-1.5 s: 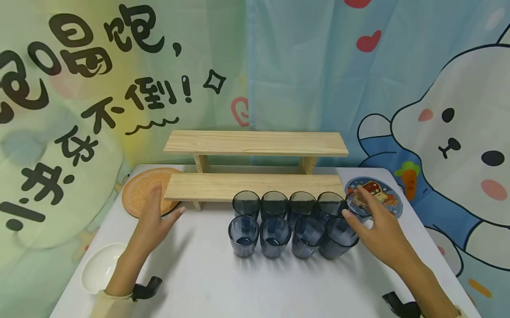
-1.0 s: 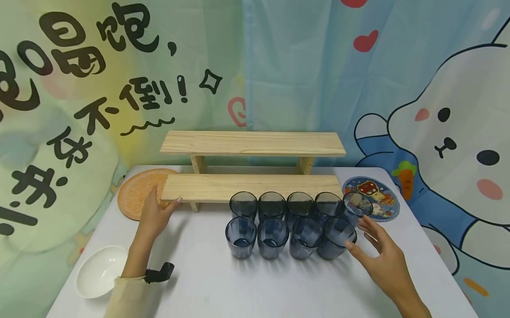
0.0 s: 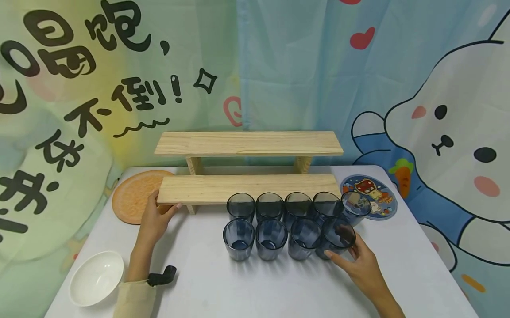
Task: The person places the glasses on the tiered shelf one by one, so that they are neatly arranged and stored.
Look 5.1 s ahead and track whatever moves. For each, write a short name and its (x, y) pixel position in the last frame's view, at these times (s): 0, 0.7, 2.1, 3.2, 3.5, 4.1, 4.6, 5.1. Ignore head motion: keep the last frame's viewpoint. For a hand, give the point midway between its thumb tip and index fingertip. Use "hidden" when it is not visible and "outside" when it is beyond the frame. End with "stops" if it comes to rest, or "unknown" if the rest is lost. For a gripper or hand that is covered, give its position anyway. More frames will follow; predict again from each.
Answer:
blue drinking glass: (335, 239) (336, 239) (350, 153) (333, 124) stops
right hand: (336, 234) (335, 234) (349, 151) (334, 123) (333, 123) (356, 129) (356, 182) (335, 221)

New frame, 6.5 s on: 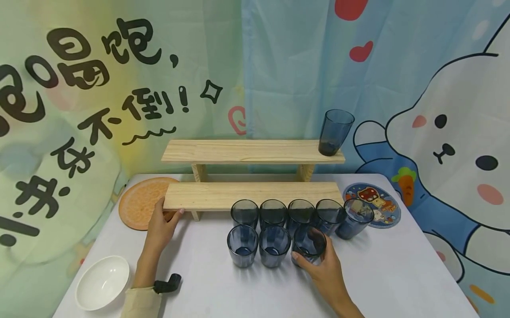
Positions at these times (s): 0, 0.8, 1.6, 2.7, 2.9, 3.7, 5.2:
blue drinking glass: (308, 246) (311, 247) (329, 213) (310, 138) (308, 134) (301, 132) (302, 132)
right hand: (307, 236) (309, 236) (325, 206) (309, 131) (308, 127) (303, 124) (304, 186)

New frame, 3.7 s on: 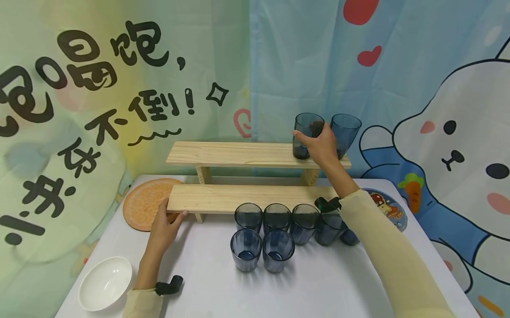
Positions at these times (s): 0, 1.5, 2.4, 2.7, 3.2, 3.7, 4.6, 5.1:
blue drinking glass: (278, 251) (278, 251) (278, 251) (279, 251) (279, 251) (280, 255) (293, 244) (294, 196)
right hand: (309, 128) (310, 190) (286, 237) (282, 241) (281, 242) (281, 248) (291, 233) (294, 188)

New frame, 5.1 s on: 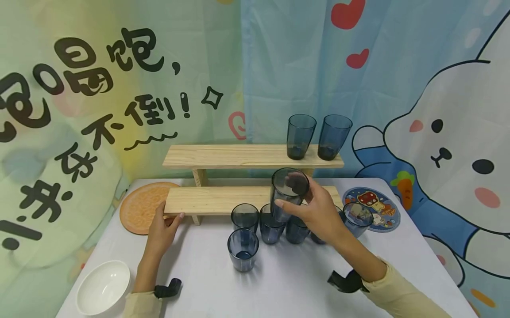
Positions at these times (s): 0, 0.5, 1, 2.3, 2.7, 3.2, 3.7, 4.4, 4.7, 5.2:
blue drinking glass: (288, 194) (276, 158) (268, 141) stops
right hand: (288, 187) (278, 153) (269, 134) (273, 133) (278, 148) (275, 195) (253, 233) (247, 240) (245, 243) (244, 246)

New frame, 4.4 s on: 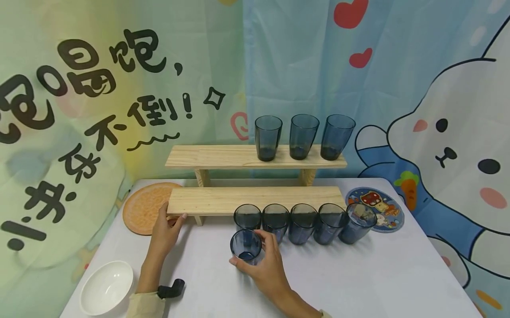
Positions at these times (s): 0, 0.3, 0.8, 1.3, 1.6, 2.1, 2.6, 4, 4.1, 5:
blue drinking glass: (245, 249) (246, 251) (244, 254) (244, 257) (243, 257) (243, 254) (243, 205) (230, 138) stops
right hand: (250, 240) (248, 243) (246, 246) (245, 250) (245, 251) (245, 244) (246, 195) (234, 125) (235, 125) (240, 143)

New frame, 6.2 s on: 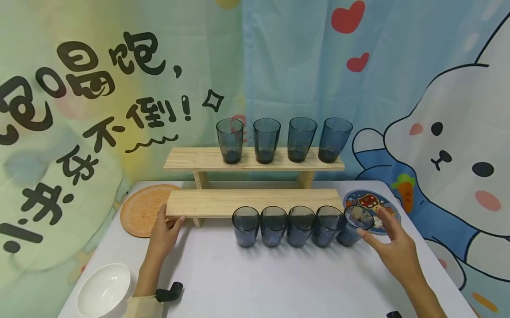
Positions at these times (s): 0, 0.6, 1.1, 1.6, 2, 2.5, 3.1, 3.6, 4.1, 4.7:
blue drinking glass: (355, 225) (356, 226) (356, 226) (356, 228) (358, 229) (374, 207) (313, 185) (245, 171) (206, 155) (185, 145)
right hand: (373, 215) (361, 214) (358, 216) (357, 216) (361, 215) (376, 190) (319, 168) (254, 160) (212, 148) (191, 136)

